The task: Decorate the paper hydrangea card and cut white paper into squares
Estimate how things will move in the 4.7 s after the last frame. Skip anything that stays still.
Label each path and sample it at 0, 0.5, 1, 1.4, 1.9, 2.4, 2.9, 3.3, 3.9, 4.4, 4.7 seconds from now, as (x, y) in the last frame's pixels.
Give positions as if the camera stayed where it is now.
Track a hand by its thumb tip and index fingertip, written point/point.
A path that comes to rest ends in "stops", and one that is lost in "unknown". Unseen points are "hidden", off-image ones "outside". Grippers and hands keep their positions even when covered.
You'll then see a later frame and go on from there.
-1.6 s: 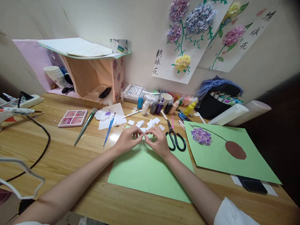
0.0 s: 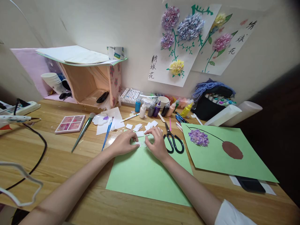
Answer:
small white tissue paper square: (142, 141) (142, 139) (142, 137) (141, 133) (142, 135) (148, 130) (141, 134) (139, 135) (139, 134) (139, 134) (139, 137)
left hand: (139, 145)/(138, 142) (139, 140)/(140, 137) (135, 138)/(141, 137) (138, 135)/(140, 133) (140, 137)/(141, 133) (132, 137)/(135, 135) (142, 137)/(141, 138) (140, 136)/(139, 138) (140, 136)/(140, 140) (139, 134)/(138, 140) (139, 136)/(137, 142)
right hand: (147, 137)/(146, 135) (146, 140)/(146, 141) (151, 137)/(149, 134) (143, 138)/(143, 138) (145, 137)/(144, 141) (151, 131)/(149, 137) (144, 139)/(138, 131) (143, 141)/(137, 130) (143, 138)/(138, 134) (144, 138)/(140, 132) (143, 138)/(142, 135)

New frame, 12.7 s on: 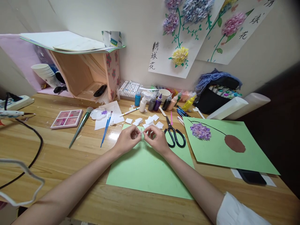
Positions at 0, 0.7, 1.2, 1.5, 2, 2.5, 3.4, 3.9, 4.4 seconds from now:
left hand: (141, 134)/(140, 136) (141, 135)/(140, 136) (142, 135)/(141, 136) (142, 135)/(141, 136) (143, 135)/(141, 137) (142, 135)/(141, 136) (143, 132)/(141, 135) (141, 131)/(139, 135) (138, 128)/(137, 132)
right hand: (145, 134)/(144, 135) (144, 136)/(144, 135) (144, 135)/(144, 136) (144, 136)/(143, 135) (145, 135)/(145, 136) (146, 134)/(147, 135) (145, 135)/(147, 136) (149, 132)/(150, 133) (155, 129)/(156, 130)

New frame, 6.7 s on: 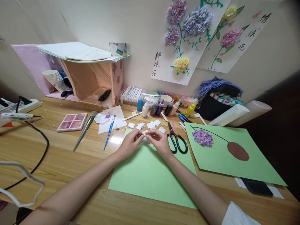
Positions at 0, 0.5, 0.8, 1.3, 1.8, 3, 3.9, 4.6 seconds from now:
left hand: (143, 135)/(144, 138) (144, 137)/(142, 141) (144, 138)/(142, 140) (140, 136)/(140, 139) (142, 135)/(137, 138) (139, 138)/(140, 135) (143, 135)/(141, 132) (146, 135)/(144, 138)

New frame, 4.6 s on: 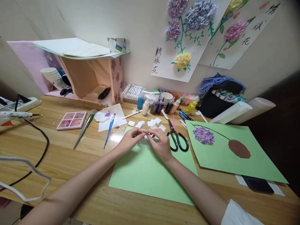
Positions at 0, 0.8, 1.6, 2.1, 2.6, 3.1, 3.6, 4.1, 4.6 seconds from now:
right hand: (148, 135)/(144, 132) (146, 138)/(141, 129) (146, 139)/(141, 129) (150, 133)/(149, 131) (151, 133)/(150, 132) (147, 136)/(143, 133) (147, 135)/(145, 135) (148, 136)/(148, 138) (148, 137)/(148, 139)

